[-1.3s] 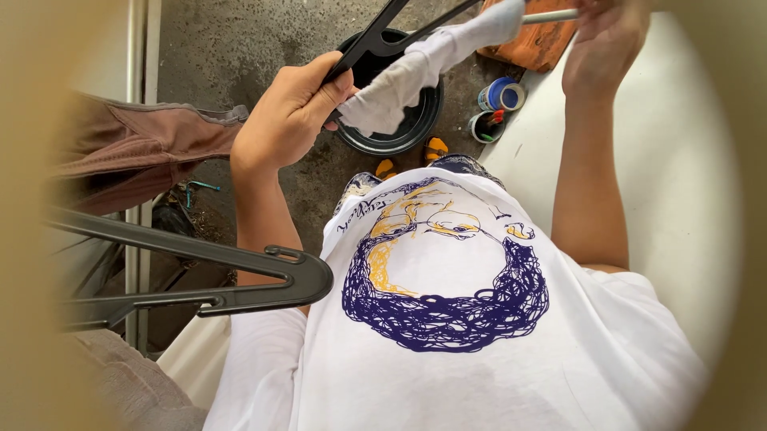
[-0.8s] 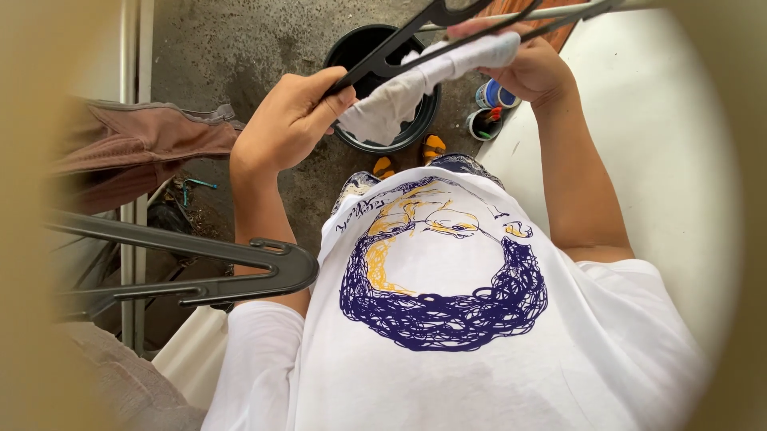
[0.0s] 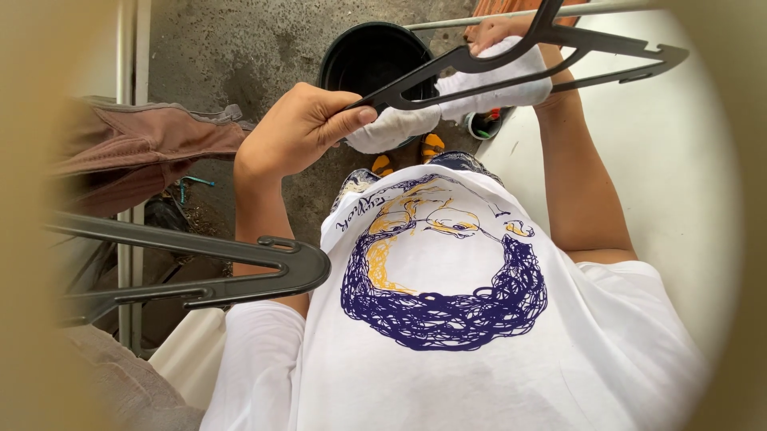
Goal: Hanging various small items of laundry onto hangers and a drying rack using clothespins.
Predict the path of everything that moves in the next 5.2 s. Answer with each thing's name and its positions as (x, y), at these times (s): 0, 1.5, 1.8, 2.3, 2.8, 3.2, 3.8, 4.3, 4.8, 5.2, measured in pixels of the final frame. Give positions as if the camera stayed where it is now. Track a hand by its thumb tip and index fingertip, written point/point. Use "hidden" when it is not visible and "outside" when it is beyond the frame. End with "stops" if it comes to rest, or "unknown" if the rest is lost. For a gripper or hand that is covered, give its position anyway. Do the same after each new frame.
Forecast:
black plastic hanger: (521, 50) (402, 19) (414, 19) (429, 24) (415, 18) (459, 0) outside outside outside outside
small white garment: (461, 93) (443, 56) (436, 60) (437, 63) (416, 71) (423, 72) (421, 55) (400, 29) outside outside
left hand: (373, 117)/(354, 128) (350, 65)/(351, 82) (372, 60)/(381, 80) (385, 73)/(386, 79) (367, 75)/(369, 89) (381, 80)/(358, 101) (361, 83)/(360, 95) (355, 56)/(351, 81) (348, 23)/(353, 42) outside/(356, 6)
right hand: (488, 60)/(485, 50) (496, 48)/(487, 51) (507, 55)/(529, 46) (444, 68)/(452, 62) (469, 36)/(469, 12) (451, 54)/(455, 44) (516, 12)/(518, 23) outside outside outside

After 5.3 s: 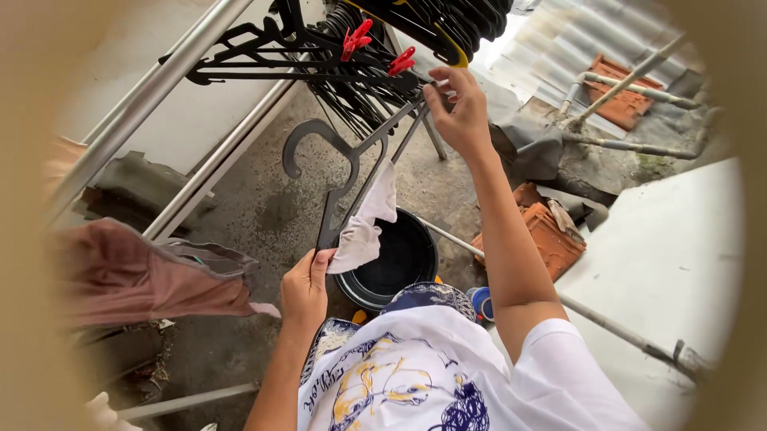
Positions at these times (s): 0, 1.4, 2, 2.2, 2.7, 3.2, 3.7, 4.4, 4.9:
black plastic hanger: (362, 159) (346, 174) (366, 182) (370, 174) (370, 137) (374, 117) (369, 108) (370, 110) (370, 115)
small white garment: (369, 215) (359, 206) (361, 208) (361, 207) (351, 191) (345, 186) (338, 196) stops
red clothespin: (403, 60) (381, 53) (395, 49) (398, 44) (406, 121) (373, 180) (370, 183) (380, 178) (374, 175)
left hand: (324, 252)/(331, 250) (316, 249)/(325, 244) (317, 249)/(318, 246) (315, 246)/(316, 244) (307, 227)/(305, 232) (301, 215)/(303, 226) (297, 215)/(294, 234) stops
right hand: (427, 89)/(430, 76) (380, 53)/(385, 29) (391, 38)/(393, 24) (394, 36)/(398, 24) (397, 110)/(399, 88) (370, 184)/(360, 166) (369, 182)/(357, 169) (380, 182)/(372, 163) (372, 179)/(359, 164)

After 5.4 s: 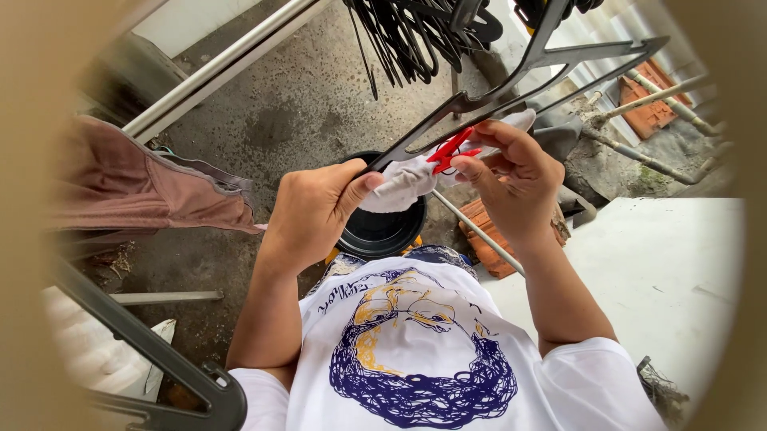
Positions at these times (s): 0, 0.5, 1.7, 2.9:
black plastic hanger: (521, 78) (536, 117) outside outside
small white garment: (425, 171) (438, 194) (407, 61) outside
red clothespin: (451, 151) (457, 180) (432, 18) outside
left hand: (379, 178)/(354, 189) (387, 193)/(369, 195) (428, 125)/(393, 55) (453, 98)/(401, 12)
right hand: (464, 157)/(481, 128) (570, 124)/(585, 90) (647, 31)/(648, 42) outside

